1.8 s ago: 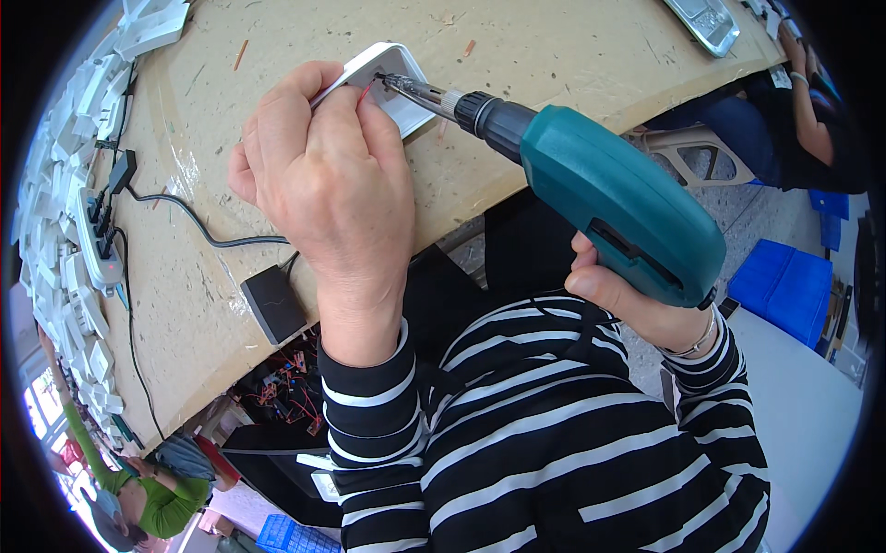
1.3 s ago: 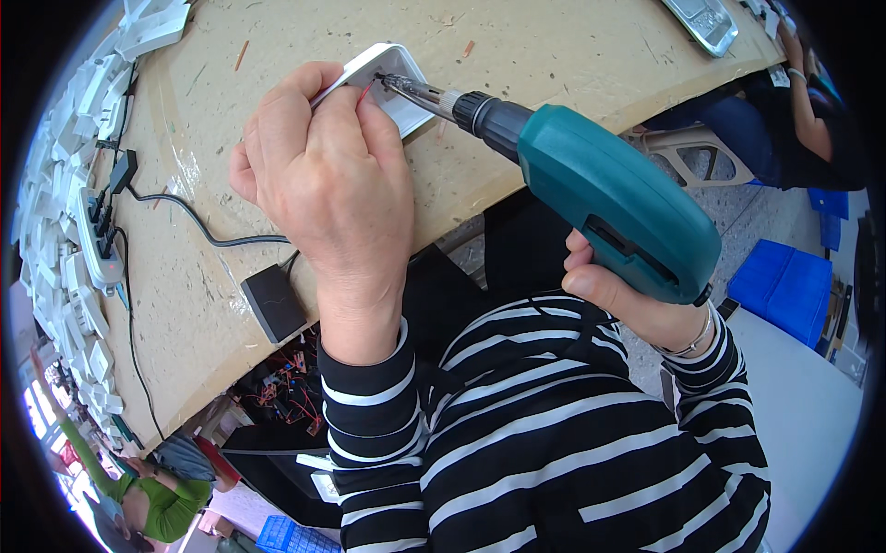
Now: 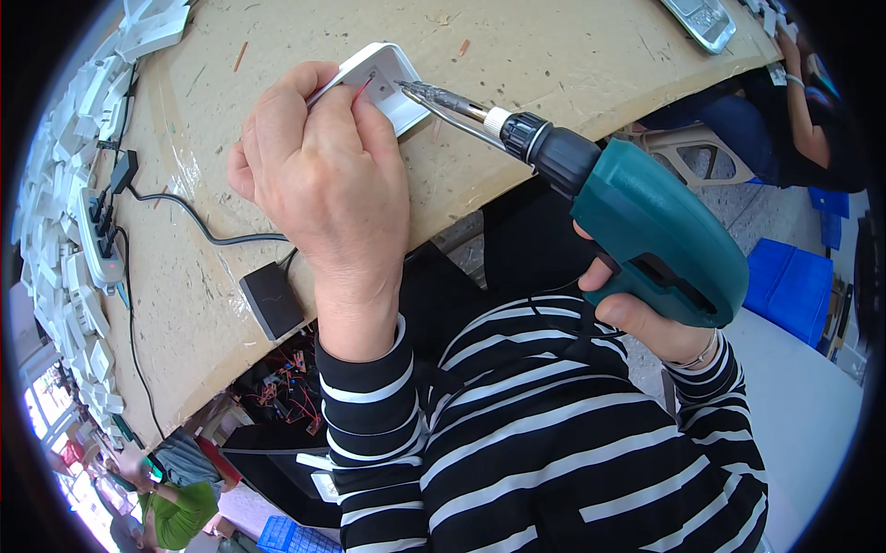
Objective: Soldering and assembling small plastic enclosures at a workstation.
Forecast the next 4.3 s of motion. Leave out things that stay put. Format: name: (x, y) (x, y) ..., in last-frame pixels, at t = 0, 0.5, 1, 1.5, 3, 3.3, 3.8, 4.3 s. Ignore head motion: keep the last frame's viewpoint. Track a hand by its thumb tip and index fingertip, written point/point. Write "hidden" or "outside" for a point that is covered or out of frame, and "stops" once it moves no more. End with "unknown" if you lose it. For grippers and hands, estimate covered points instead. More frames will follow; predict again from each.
teal soldering gun: (648, 224) (671, 234) (671, 243) (661, 246) (623, 215) (614, 203) (610, 201) (617, 199)
left hand: (354, 102)/(354, 96) (361, 117)/(352, 102) (374, 146)/(371, 124) (375, 140)/(375, 125) (364, 113)/(358, 105) (360, 109)/(351, 99) (365, 114)/(362, 104) unknown
right hand: (593, 314)/(604, 206) (605, 325)/(617, 210) (604, 331)/(614, 219) (590, 321)/(609, 230) (563, 300)/(580, 222) (563, 291)/(577, 213) (563, 289)/(580, 193) (567, 294)/(579, 209)

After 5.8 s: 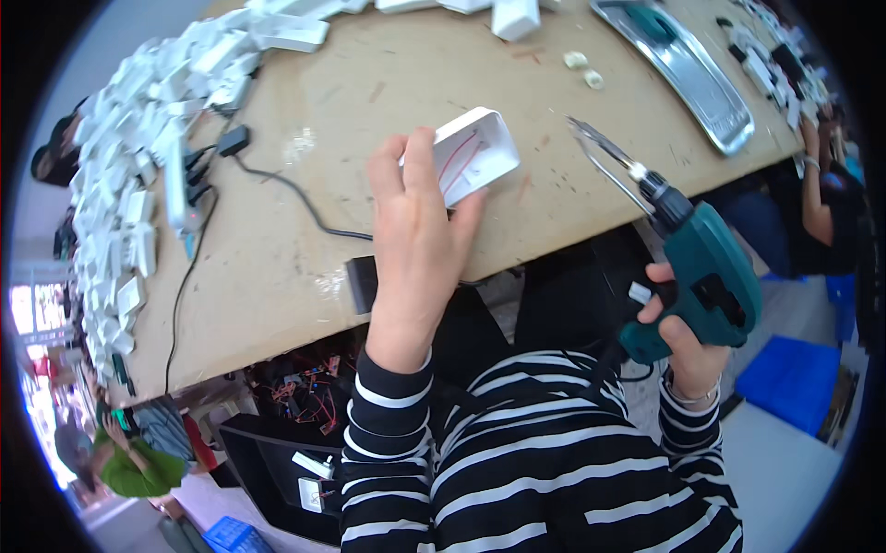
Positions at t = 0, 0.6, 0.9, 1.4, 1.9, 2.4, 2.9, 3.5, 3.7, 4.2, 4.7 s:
teal soldering gun: (706, 270) (703, 237) (719, 219) (718, 185) (725, 200) (723, 204) (720, 205) (670, 181) (605, 145) (569, 149) (557, 163)
white plastic enclosure: (461, 158) (304, 467) hidden hidden hidden hidden hidden hidden hidden hidden hidden
white plastic enclosure: hidden (287, 26) (287, 26) (295, 32) (415, 144) (416, 154) stops
black module with red wires: (233, 140) (233, 140) (233, 140) (233, 140) (233, 140) (239, 185) (252, 243) (237, 247) (274, 246) (316, 238) (330, 248)
left hand: (465, 195)/(418, 126) (314, 480)/(280, 455) (238, 312)/(233, 279) (287, 42)/(277, 46) (421, 156)/(417, 109) (224, 124)/(213, 121) (276, 266)/(249, 209) (309, 213)/(310, 202) (367, 225)/(365, 212) (433, 221)/(429, 210) (452, 252)/(448, 241)
right hand: (663, 322)/(684, 242) (665, 290)/(678, 209) (685, 266)/(695, 193) (693, 220)/(693, 172) (702, 238)/(702, 184) (695, 243)/(698, 189) (693, 254)/(694, 186) (666, 237)/(626, 171) (603, 180)/(558, 141) (510, 221)/(512, 136) (487, 241)/(487, 201)

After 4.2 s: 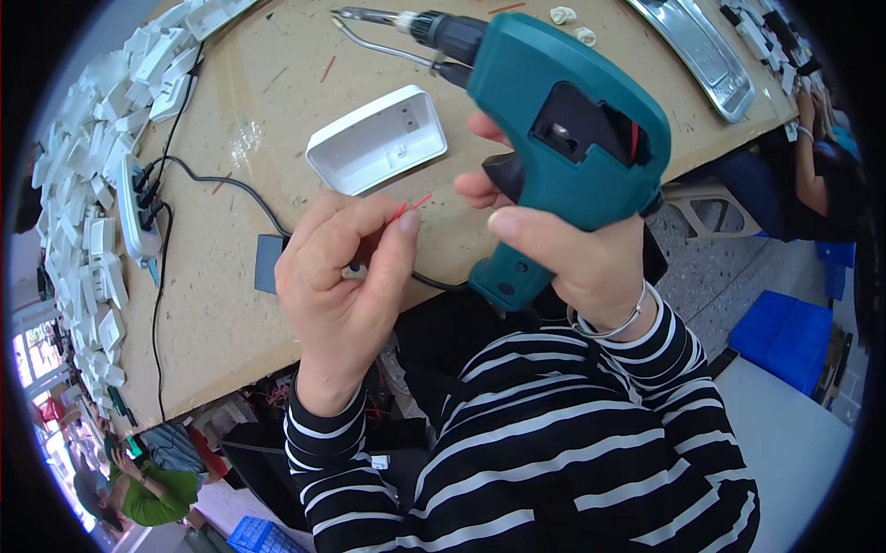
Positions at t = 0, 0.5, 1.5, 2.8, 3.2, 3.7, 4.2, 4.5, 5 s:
teal soldering gun: (565, 124) (553, 144) (532, 170) (564, 139) (656, 170) (656, 309) (642, 292) (630, 274) (622, 263)
white plastic enclosure: (377, 140) (377, 140) (377, 140) (415, 153) (430, 152) (432, 146) stops
black module with red wires: (271, 263) (287, 276) (293, 271) (291, 269) (304, 273) (311, 264) stops
left hand: (405, 221)/(398, 210) (431, 258)/(425, 248) (448, 251)/(448, 242) (423, 228)/(411, 222) (432, 217)/(429, 203) (430, 162)/(423, 158) stops
right hand: (497, 217)/(493, 110) (472, 244)/(469, 197) (474, 256)/(486, 162) (526, 191)/(507, 123) (610, 239)/(591, 153) (603, 352)/(620, 278) (592, 340)/(611, 266) (581, 327)/(601, 252) (579, 323)/(595, 245)

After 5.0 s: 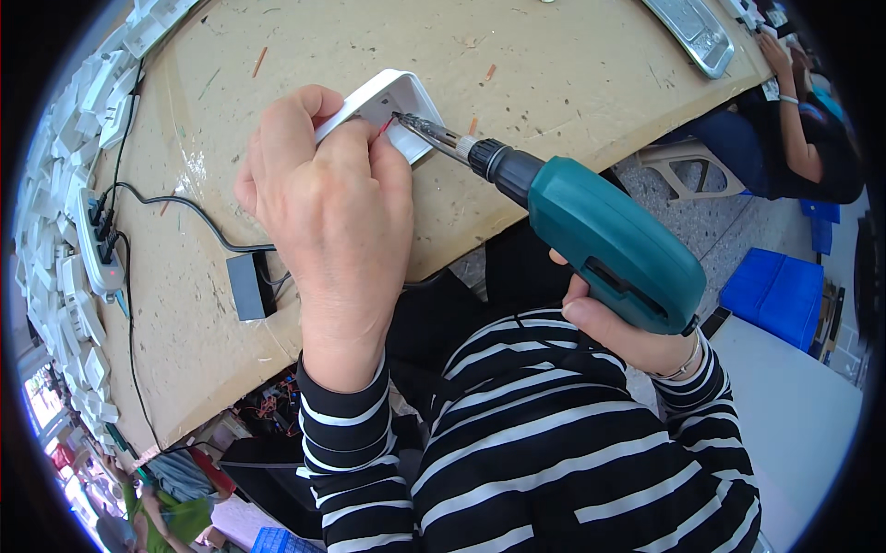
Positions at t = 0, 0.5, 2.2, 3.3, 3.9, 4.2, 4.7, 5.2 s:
teal soldering gun: (606, 238) (604, 237) (614, 238) (665, 271) (686, 261) (679, 270) (638, 265) (629, 240)
left hand: (369, 145)/(361, 143) (369, 145)/(361, 143) (368, 144)/(360, 142) (364, 166)/(360, 141) (373, 187)/(368, 173) (375, 146)/(373, 136) (365, 132)/(367, 134) (371, 135)/(370, 133)
right hand: (562, 310)/(574, 220) (563, 312)/(572, 223) (567, 316)/(578, 227) (591, 337)/(608, 252) (616, 332)/(621, 251) (614, 337)/(617, 269) (580, 320)/(597, 242) (579, 301)/(594, 216)

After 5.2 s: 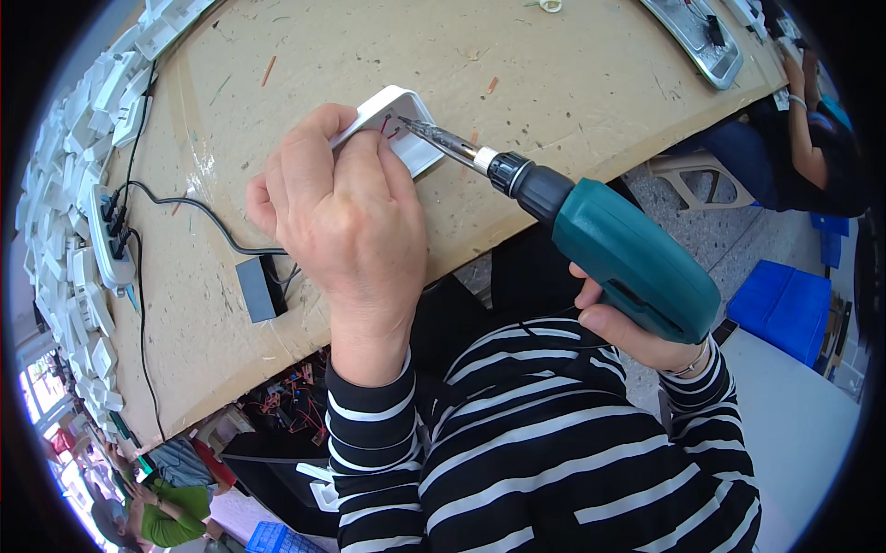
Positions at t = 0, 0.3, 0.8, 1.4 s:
teal soldering gun: (627, 254) (615, 243) (607, 241) (602, 243)
right hand: (576, 313)/(593, 229) (574, 305)/(587, 216) (573, 296)/(587, 202) (567, 299)/(583, 203)

